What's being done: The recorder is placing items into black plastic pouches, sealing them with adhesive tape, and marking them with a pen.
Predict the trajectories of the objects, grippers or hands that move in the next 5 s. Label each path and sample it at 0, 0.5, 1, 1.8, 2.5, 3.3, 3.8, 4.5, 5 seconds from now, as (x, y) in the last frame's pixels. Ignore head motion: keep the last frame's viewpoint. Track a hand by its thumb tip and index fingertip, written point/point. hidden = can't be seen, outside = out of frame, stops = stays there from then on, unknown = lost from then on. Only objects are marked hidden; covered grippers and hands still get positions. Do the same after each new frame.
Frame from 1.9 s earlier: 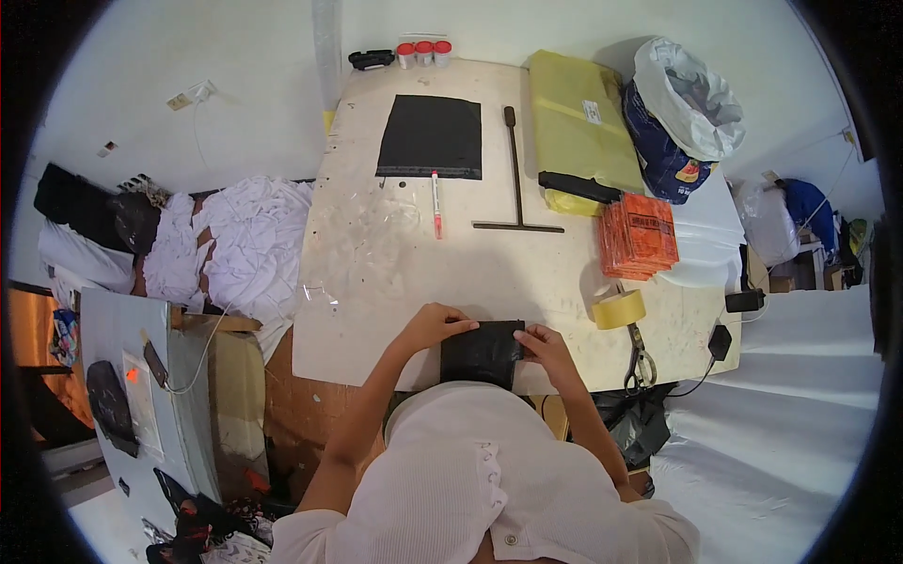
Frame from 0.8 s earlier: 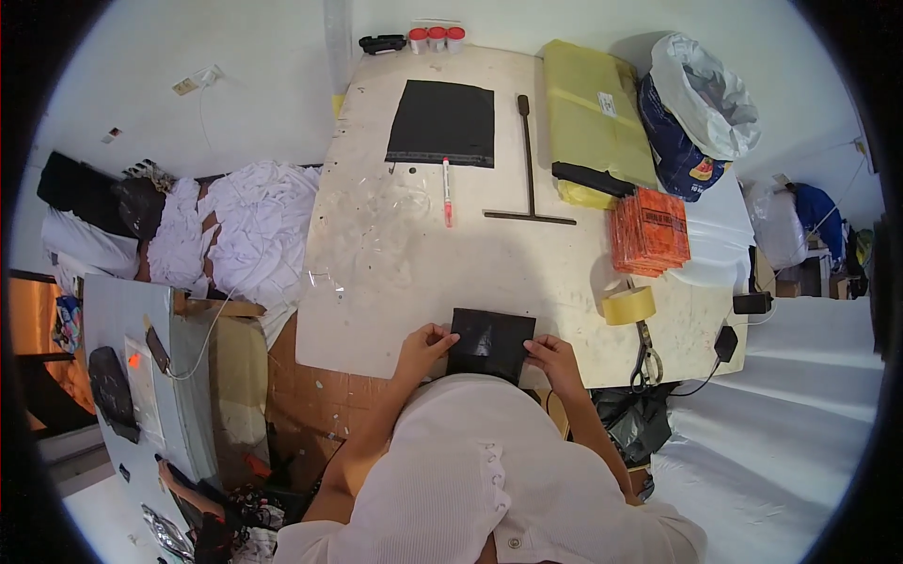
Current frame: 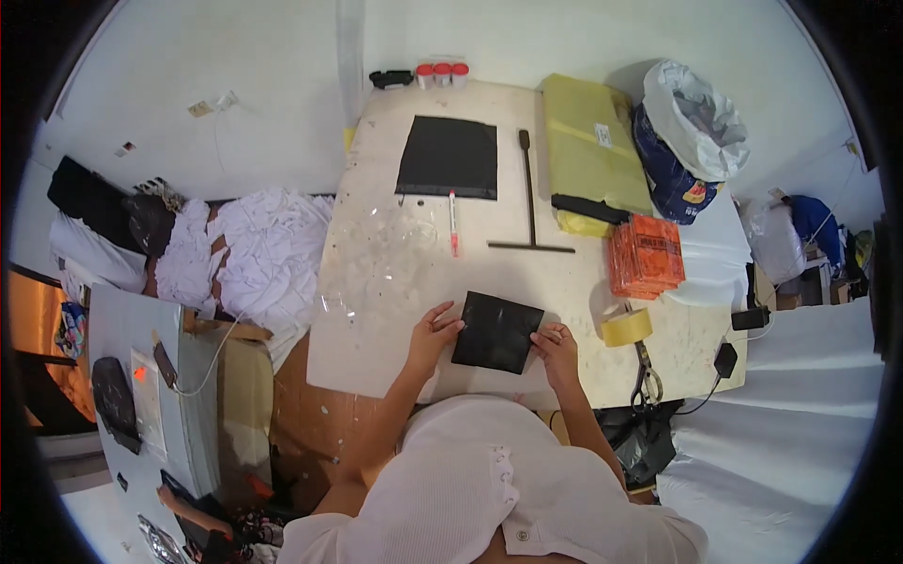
small folded black plastic pouch: (498, 333) (494, 317) (499, 312) stops
metal T-handle wrench: (529, 203) (529, 203) (531, 202) (514, 235) stops
left hand: (459, 325)/(451, 304) (513, 346)/(513, 314) (519, 339)/(518, 309) (527, 334)/(524, 309) (466, 355)/(473, 346) (445, 464)/(441, 453) (504, 463)/(501, 458) (457, 459)/(455, 468) (471, 460)/(469, 469)
right hand: (535, 336)/(545, 326) (530, 318)/(541, 310) (530, 238)/(542, 237) (512, 273)/(527, 277) (667, 341)/(663, 341) (586, 469)/(588, 472) (598, 479)/(589, 483) (600, 514)/(598, 512) (593, 514)/(588, 513)

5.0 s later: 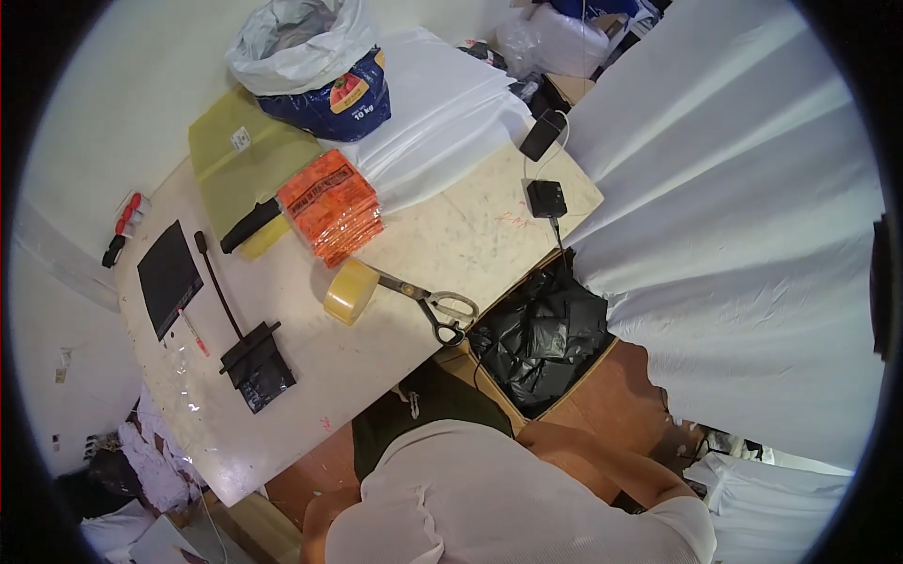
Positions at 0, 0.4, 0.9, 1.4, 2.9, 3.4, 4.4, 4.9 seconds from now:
roll of clear yellowish tape: (351, 290) (351, 290) (351, 290) (351, 290) (351, 290) (351, 290) (360, 344) (353, 375)
large metal scissors: (418, 293) (418, 293) (418, 293) (418, 293) (418, 293) (418, 293) (418, 293) (418, 319)
left hand: (363, 483)/(376, 487) (353, 470)/(367, 474) (347, 477)/(361, 477) (387, 537)/(384, 523) (412, 432)/(411, 426) (340, 385)/(339, 383) (355, 342)/(358, 350) (351, 400)/(317, 337)
right hand: (513, 459)/(515, 455) (502, 455)/(509, 459) (479, 437)/(481, 444) (536, 482)/(532, 480) (458, 425)/(466, 414) (410, 346)/(408, 337) (400, 362)/(389, 350) (463, 339)/(449, 317)

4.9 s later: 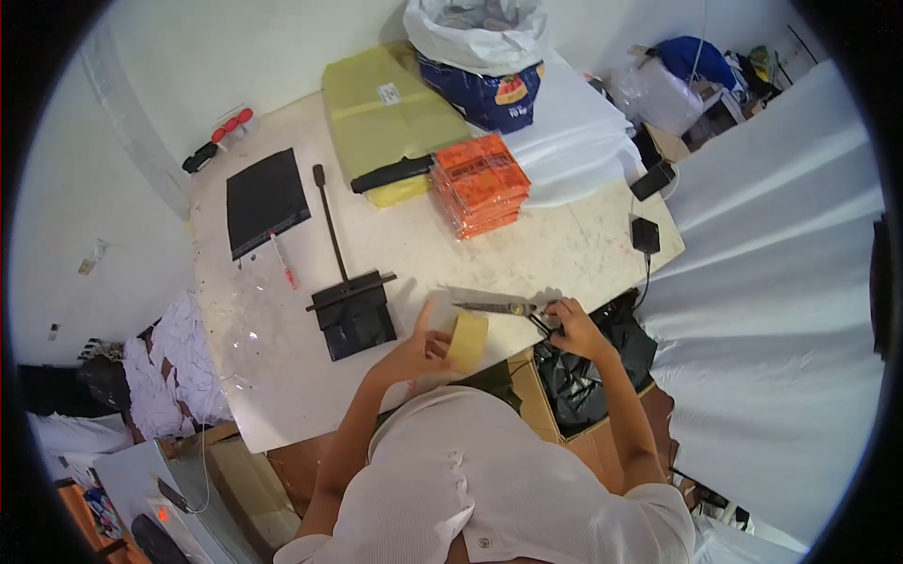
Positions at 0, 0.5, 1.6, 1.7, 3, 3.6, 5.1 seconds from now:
roll of clear yellowish tape: (467, 341) (465, 345) (443, 332) (444, 329) (427, 304) (425, 303) (462, 259)
large metal scissors: (521, 309) (546, 308) (546, 253) (536, 256) (538, 310) (493, 286) (517, 288)
left hand: (454, 366)/(430, 298) (464, 345)/(457, 296) (437, 293)/(449, 293) (439, 287)/(449, 286) (436, 202)/(456, 223) (433, 195)/(452, 214) (319, 345)/(394, 314)
right hand: (557, 336)/(551, 312) (581, 346)/(581, 313) (514, 325)/(533, 317) (499, 326)/(518, 314) (547, 371)/(566, 333) (507, 342)/(528, 302) (412, 314)/(403, 293)

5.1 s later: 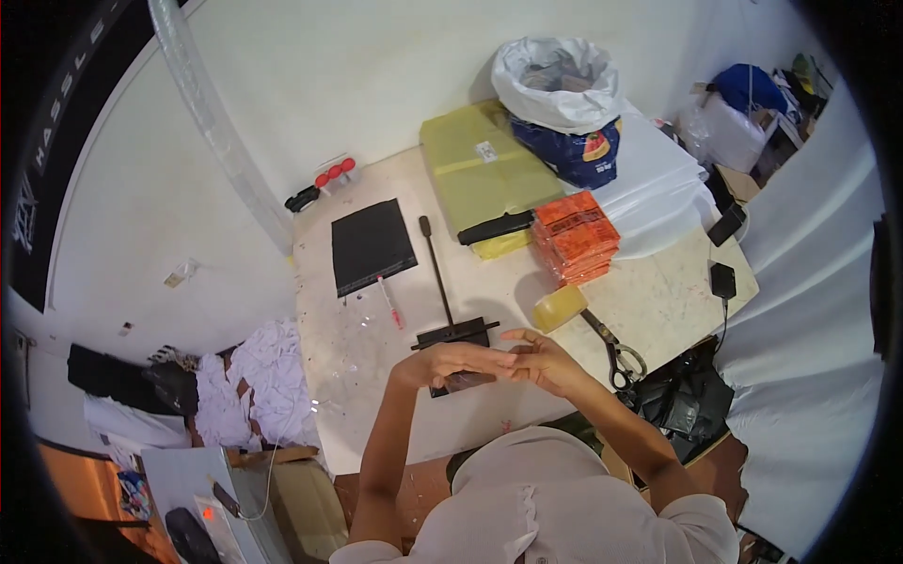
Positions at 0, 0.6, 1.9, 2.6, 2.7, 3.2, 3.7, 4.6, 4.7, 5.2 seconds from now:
metal T-handle wrench: (440, 288) (440, 288) (440, 288) (440, 288) (440, 288) (440, 288) (440, 288) (441, 240) stops
strip of clear tape: (487, 369) (467, 365) (460, 364) (461, 366) (461, 367) (461, 368) (461, 368) hidden hidden hidden
left hand: (434, 377)/(500, 356) (425, 382)/(432, 375) (428, 365)/(411, 349) (451, 375)/(445, 353) (465, 378)/(457, 353) (456, 379)/(437, 358) (422, 378)/(421, 378) (437, 384)/(429, 390) (435, 380)/(426, 387) (421, 365)/(426, 390)
right hand: (513, 358)/(504, 339) (493, 349)/(504, 347) (491, 347)/(484, 324) (478, 374)/(469, 352) (472, 384)/(465, 360) (473, 382)/(476, 346) (497, 375)/(500, 356) (454, 286)/(455, 272) (448, 302)/(446, 287) (499, 380)/(499, 353)

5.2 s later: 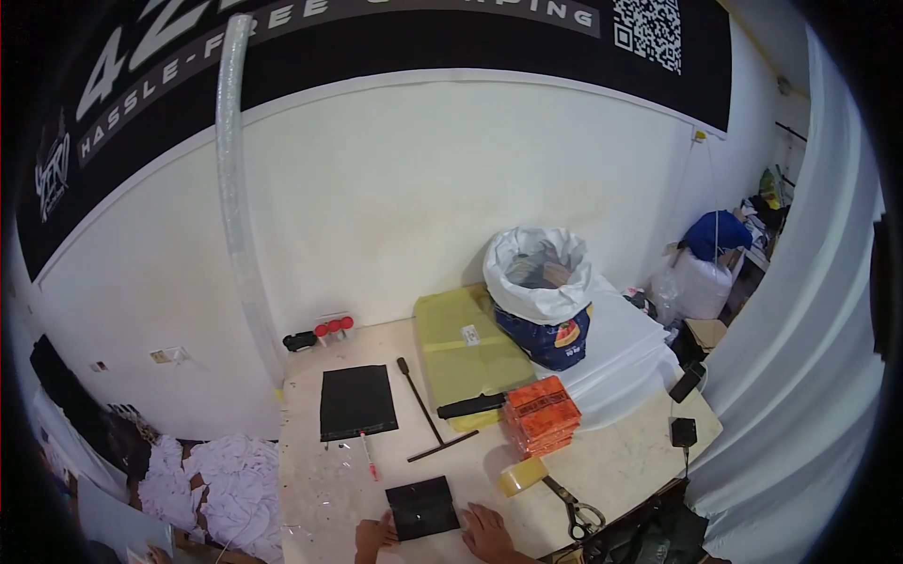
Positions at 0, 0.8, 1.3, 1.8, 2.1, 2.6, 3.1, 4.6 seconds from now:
left hand: (390, 513)/(393, 535) (381, 511)/(391, 532) (384, 516)/(388, 534) (289, 486)/(300, 505) (333, 513)/(313, 506) (402, 517)/(391, 522) (406, 522)/(394, 524) (428, 547)/(408, 527)
right hand: (464, 532)/(466, 510) (455, 533)/(460, 507) (457, 534)/(460, 508) (457, 535)/(460, 510) (457, 534)/(459, 508) (460, 533)/(461, 508) (438, 501)/(440, 501) (376, 468)/(390, 466)

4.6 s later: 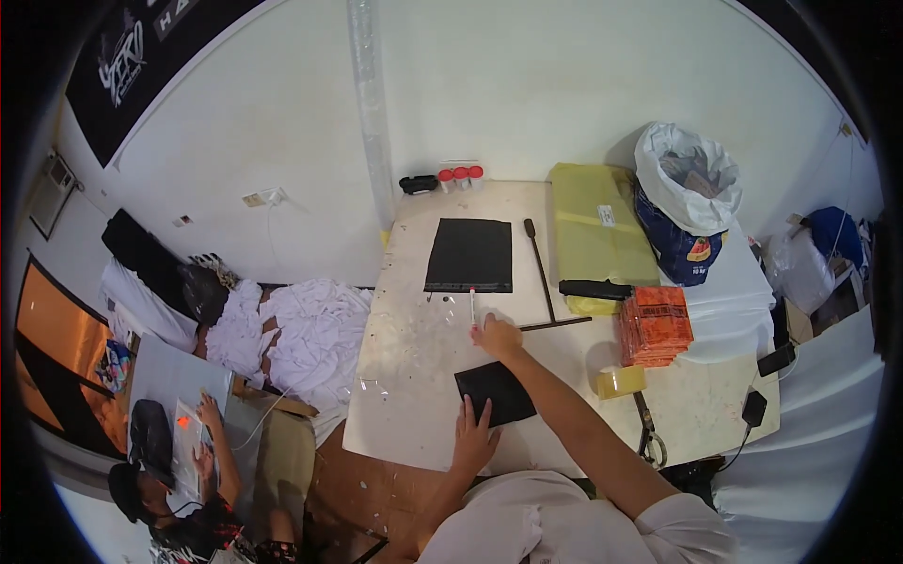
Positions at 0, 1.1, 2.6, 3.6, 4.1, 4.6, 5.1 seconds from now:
small folded black plastic pouch: (495, 393) (523, 398) stops
white and red marker pen: (474, 313) (824, 452) (540, 372) (542, 372) (560, 363) (574, 386) (577, 391)
red marker cap: (476, 336) (482, 424) (481, 401) (481, 405) (483, 405) (523, 409) (540, 416)
left hand: (500, 429)/(489, 401) (479, 420)/(480, 441) (497, 408)/(479, 402) (496, 409)/(480, 404) (491, 402)/(481, 400) (524, 416)/(519, 409) (544, 421)/(534, 424)
right hand: (475, 329)/(489, 330) (825, 452)/(821, 439) (519, 378)/(526, 376) (528, 373)/(537, 372) (536, 364)/(540, 367) (562, 370)/(552, 391) (559, 383)/(544, 397)

